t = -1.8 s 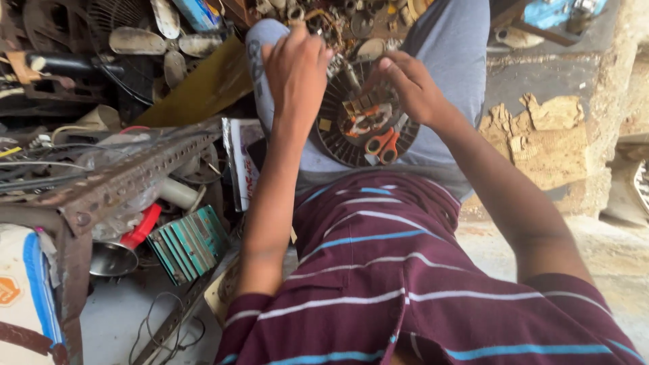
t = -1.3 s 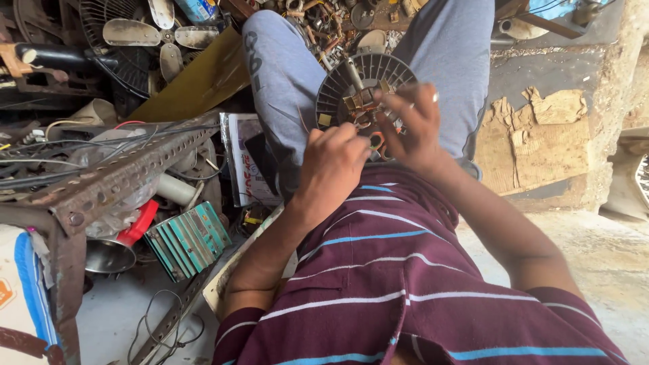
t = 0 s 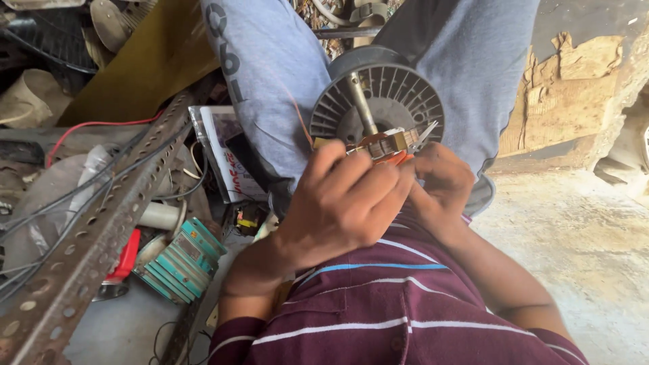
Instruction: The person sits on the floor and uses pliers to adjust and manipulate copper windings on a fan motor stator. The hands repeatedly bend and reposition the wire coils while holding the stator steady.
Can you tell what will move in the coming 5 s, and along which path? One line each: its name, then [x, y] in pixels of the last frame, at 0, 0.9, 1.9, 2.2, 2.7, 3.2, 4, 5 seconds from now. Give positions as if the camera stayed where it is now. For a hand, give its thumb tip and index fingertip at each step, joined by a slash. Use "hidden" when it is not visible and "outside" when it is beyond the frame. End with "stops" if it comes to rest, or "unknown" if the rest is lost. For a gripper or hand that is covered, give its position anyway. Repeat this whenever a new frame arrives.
fan motor stator with copper windings: [385, 149] [375, 156] [376, 168] [396, 171] [399, 186] [404, 193] [391, 191] [391, 174]
thin copper wire strand: [301, 120] [240, 82] [296, 117] [314, 147] hidden hidden hidden hidden
left hand: [394, 179]/[399, 170] [349, 140]/[335, 142] [376, 193]/[380, 176] [378, 198]/[384, 183] [380, 205]/[386, 189] [392, 222]/[396, 215] [371, 109]/[356, 106] [402, 117]/[393, 116]
right hand: [396, 172]/[402, 166] [413, 130]/[387, 134] [401, 143]/[386, 147] [389, 143]/[385, 135] [411, 148]/[407, 141] [394, 193]/[400, 189] [422, 185]/[415, 164] [401, 173]/[406, 177]

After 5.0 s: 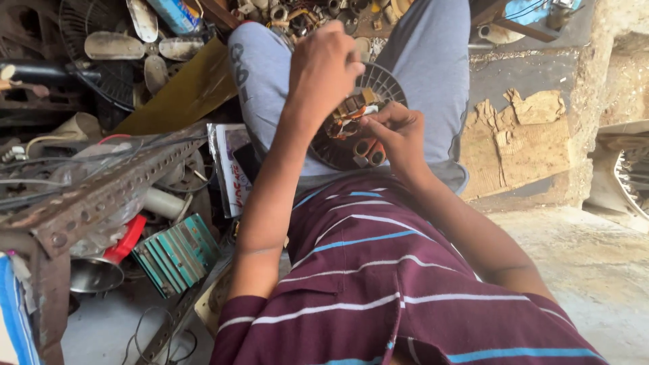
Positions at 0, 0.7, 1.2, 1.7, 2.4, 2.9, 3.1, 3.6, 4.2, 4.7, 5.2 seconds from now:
fan motor stator with copper windings: [354, 113] [358, 112] [365, 118] [360, 121] [369, 118] [353, 120] [353, 119] [363, 122] [361, 117] [358, 110] [353, 111]
left hand: [358, 65]/[350, 63] [352, 153]/[346, 134] [357, 94]/[356, 100] [328, 73]/[320, 77] [358, 92]/[356, 100] [362, 67]/[347, 59] [361, 57]/[348, 55] [314, 60]/[303, 60] [358, 151]/[350, 141] [351, 138]/[348, 139] [344, 77]/[335, 75]
right hand: [366, 122]/[372, 127] [364, 68]/[356, 90] [363, 132]/[370, 127] [370, 74]/[357, 97] [361, 139]/[367, 132] [370, 135]/[374, 127] [368, 136]/[370, 129] [381, 67]/[368, 90] [372, 71]/[360, 93] [363, 145]/[361, 136] [363, 123]/[367, 124]

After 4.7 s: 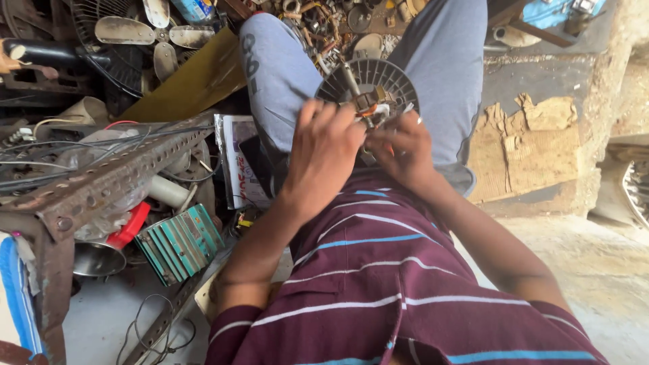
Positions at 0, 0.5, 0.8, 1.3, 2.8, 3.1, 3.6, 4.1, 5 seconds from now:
fan motor stator with copper windings: [369, 107] [364, 108] [370, 118] [366, 120] [388, 115] [364, 118] [366, 117] [372, 112] [369, 127]
left hand: [360, 135]/[357, 137] [357, 73]/[348, 71] [350, 63]/[340, 64] [375, 166]/[376, 152] [374, 113]/[372, 119] [369, 77]/[358, 79] [342, 64]/[330, 67] [366, 159]/[364, 154] [339, 81]/[332, 86]
right hand: [372, 144]/[371, 134] [374, 121]/[377, 122] [398, 97]/[391, 85] [388, 102]/[391, 92] [380, 133]/[383, 126] [375, 134]/[379, 129] [389, 81]/[374, 95] [383, 146]/[367, 131] [387, 66]/[375, 91]

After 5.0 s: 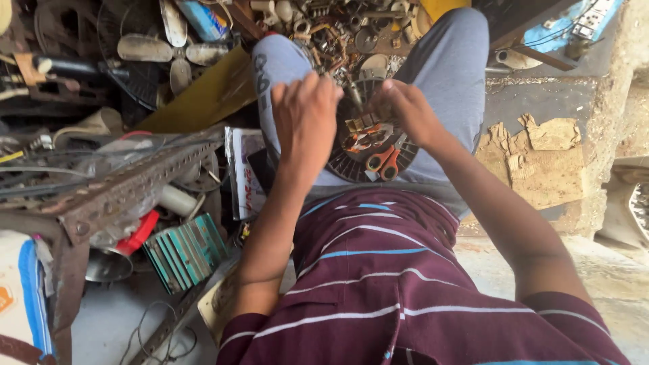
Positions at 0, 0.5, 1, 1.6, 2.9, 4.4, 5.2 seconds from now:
fan motor stator with copper windings: [367, 133] [373, 128] [368, 128] [367, 129] [364, 123] [368, 124] [364, 115]
left hand: [338, 88]/[331, 93] [361, 170]/[361, 175] [388, 87]/[379, 84] [337, 81]/[330, 82] [350, 116]/[345, 115] [365, 82]/[353, 79] [360, 144]/[360, 146]
right hand: [384, 75]/[373, 98] [384, 166]/[374, 157] [379, 143]/[380, 139] [386, 101]/[375, 98] [371, 137]/[369, 105] [398, 102]/[383, 97] [366, 133]/[369, 123]

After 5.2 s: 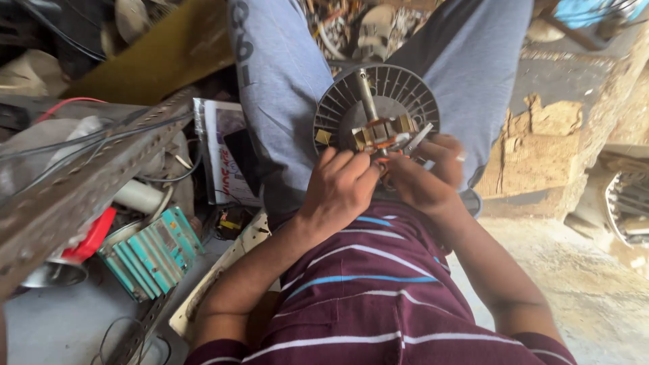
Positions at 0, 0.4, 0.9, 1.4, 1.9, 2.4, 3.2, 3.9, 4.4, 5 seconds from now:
fan motor stator with copper windings: [383, 137] [378, 144] [389, 168] [387, 176] [390, 178] [390, 188] [390, 188] [394, 174] [386, 155] [387, 165]
thin copper wire strand: hidden [306, 96] [310, 94] [310, 72] hidden hidden hidden [320, 101] hidden hidden
left hand: [374, 169]/[373, 171] [375, 166]/[371, 169] [367, 176]/[362, 202] [369, 194]/[362, 212] [379, 191]/[367, 213] [398, 212]/[392, 215] [381, 226]/[381, 223] [378, 193]/[367, 204] [390, 189]/[395, 180] [385, 125]/[371, 118]
right hand: [383, 159]/[391, 156] [375, 149]/[382, 155] [422, 126]/[404, 144] [392, 155]/[387, 151] [389, 162]/[372, 153] [391, 170]/[370, 166] [399, 166]/[380, 163] [401, 188]/[391, 186] [391, 182]/[394, 171] [399, 180]/[403, 176]

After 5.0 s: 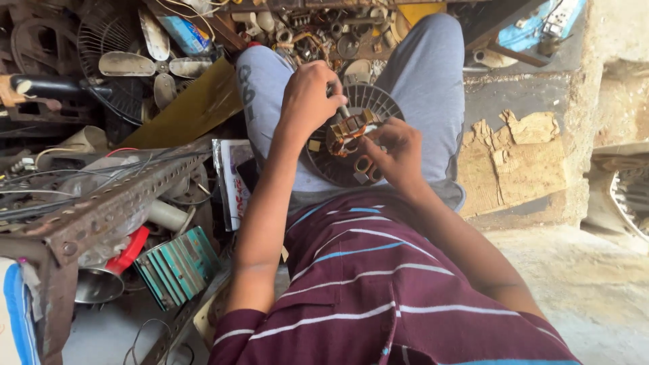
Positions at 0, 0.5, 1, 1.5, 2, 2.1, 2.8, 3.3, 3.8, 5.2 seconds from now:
fan motor stator with copper windings: [353, 133] [364, 135] [374, 139] [357, 137] [363, 139] [368, 139] [378, 130] [360, 138] stops
left hand: [346, 100]/[334, 96] [358, 168]/[350, 160] [368, 135]/[364, 134] [377, 98]/[364, 92] [357, 91]/[343, 88] [354, 94]/[337, 94] [371, 141]/[368, 141] [362, 113]/[352, 108] [343, 97]/[331, 95] [375, 90]/[367, 91]
right hand: [365, 143]/[368, 141] [373, 107]/[362, 122] [368, 152]/[368, 149] [369, 144]/[370, 148] [387, 127]/[371, 116] [397, 101]/[371, 122] [371, 155]/[371, 154] [369, 149]/[371, 154] [391, 120]/[369, 121] [369, 149]/[369, 149]

